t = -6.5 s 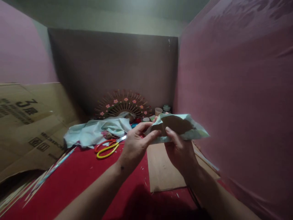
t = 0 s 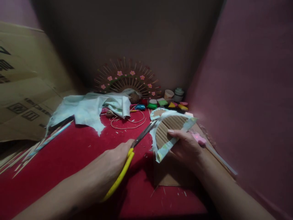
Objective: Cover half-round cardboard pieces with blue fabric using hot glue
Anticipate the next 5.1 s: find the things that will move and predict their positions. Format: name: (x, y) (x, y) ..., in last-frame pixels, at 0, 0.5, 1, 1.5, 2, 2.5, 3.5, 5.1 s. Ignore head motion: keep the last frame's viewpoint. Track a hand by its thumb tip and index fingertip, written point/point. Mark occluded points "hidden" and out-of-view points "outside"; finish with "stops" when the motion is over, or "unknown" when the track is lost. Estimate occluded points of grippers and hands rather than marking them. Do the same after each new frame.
half-round cardboard piece with blue fabric: (170, 132) (169, 133) (169, 132) (183, 121) (199, 111) (189, 116) (179, 124) (172, 134)
scissors with red and yellow handles: hidden (132, 151) (129, 134) (135, 135) (152, 148) (152, 148) (137, 128) hidden
right hand: (169, 132)/(168, 128) (167, 133)/(166, 127) (168, 132)/(166, 124) (180, 120)/(185, 115) (195, 110)/(198, 99) (187, 115)/(190, 109) (177, 123)/(180, 120) (174, 125)/(171, 117)

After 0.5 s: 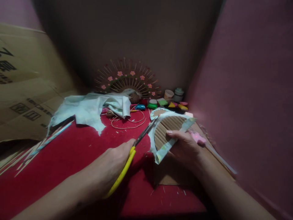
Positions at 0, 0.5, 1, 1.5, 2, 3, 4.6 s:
half-round cardboard piece with blue fabric: (169, 133) (169, 132) (183, 121) (198, 111) (188, 116) (178, 124) (172, 134)
scissors with red and yellow handles: (132, 150) (129, 134) (136, 135) (152, 147) (152, 147) (137, 128) hidden
left hand: (131, 166)/(138, 143) (140, 139)/(140, 129) (148, 141)/(144, 132) (154, 140)/(157, 150) (157, 153)/(157, 143) (155, 131)/(152, 122) unknown
right hand: (167, 133)/(165, 127) (168, 132)/(165, 124) (180, 120)/(184, 115) (195, 111)/(198, 100) (186, 115)/(189, 109) (177, 123)/(179, 120) (174, 125)/(171, 118)

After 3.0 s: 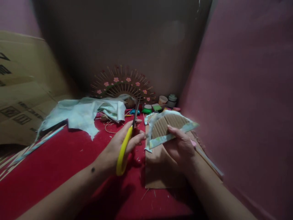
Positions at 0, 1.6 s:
half-round cardboard piece with blue fabric: (168, 128) (162, 137)
right hand: (167, 126)/(170, 124) (164, 128)/(162, 122)

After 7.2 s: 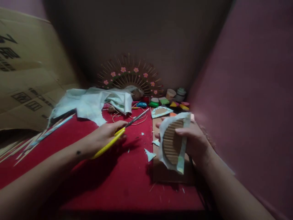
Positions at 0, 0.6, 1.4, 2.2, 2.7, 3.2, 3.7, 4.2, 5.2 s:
half-round cardboard piece with blue fabric: (174, 142) (160, 165) (155, 158) (173, 138) (176, 133) (169, 128) (167, 126) (224, 116) (243, 130)
scissors with red and yellow handles: hidden (146, 124) (133, 123) (125, 119) (121, 130) stops
pink hot glue gun: (198, 139) (198, 139) (198, 139) (198, 139) (198, 139) (198, 139) (198, 139) (198, 139) (140, 99)
right hand: (177, 132)/(166, 121) (156, 154)/(147, 148) (155, 144)/(147, 140) (172, 125)/(167, 121) (177, 121)/(172, 117) (175, 117)/(173, 114) (175, 117)/(173, 115) (230, 109)/(235, 97) (250, 118)/(245, 113)

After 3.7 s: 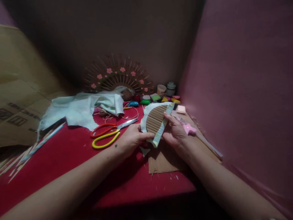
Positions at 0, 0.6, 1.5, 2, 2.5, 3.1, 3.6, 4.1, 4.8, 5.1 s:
half-round cardboard piece with blue fabric: (156, 122) (204, 106) (217, 117) (166, 129) (164, 137) (165, 139) (165, 139) (166, 135) (165, 133) (167, 131)
pink hot glue gun: (189, 129) (189, 129) (126, 100) (146, 115) (148, 125) (149, 126) (148, 127) (146, 125) stops
left hand: (157, 136)/(156, 133) (170, 130)/(167, 136) (131, 105)/(130, 106) (155, 125)/(155, 117) (155, 133)/(159, 124) (156, 133)/(157, 128) (157, 133)/(159, 122) (154, 132)/(155, 119) (154, 130)/(153, 120) (152, 131)/(159, 120)
right hand: (163, 113)/(161, 111) (207, 99)/(211, 87) (222, 106)/(218, 102) (163, 120)/(161, 116) (160, 127)/(157, 121) (161, 130)/(159, 125) (160, 129)/(160, 126) (162, 128)/(162, 123) (163, 127)/(159, 120) (165, 125)/(160, 119)

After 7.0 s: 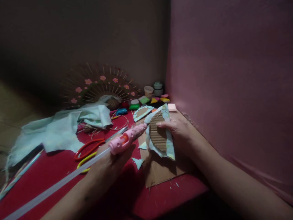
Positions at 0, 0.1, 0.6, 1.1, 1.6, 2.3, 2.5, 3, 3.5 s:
half-round cardboard piece with blue fabric: (160, 133) (160, 133) (160, 132) (164, 125) (212, 97) (160, 147) (150, 160) (148, 163) (152, 166)
pink hot glue gun: (127, 139) (128, 140) (129, 141) (132, 142) (170, 130) (179, 130) stops
left hand: (139, 145)/(144, 127) (139, 145)/(146, 129) (140, 145)/(146, 129) (140, 147)/(149, 131) (161, 135)/(163, 130) (148, 121)/(148, 123) (134, 115)/(142, 126) (144, 130)/(142, 137) (142, 134)/(147, 134)
right hand: (157, 127)/(153, 121) (157, 127)/(153, 121) (158, 126)/(155, 120) (163, 118)/(161, 114) (214, 88)/(223, 87) (158, 136)/(152, 128) (146, 154)/(139, 148) (142, 159)/(137, 154) (144, 157)/(140, 152)

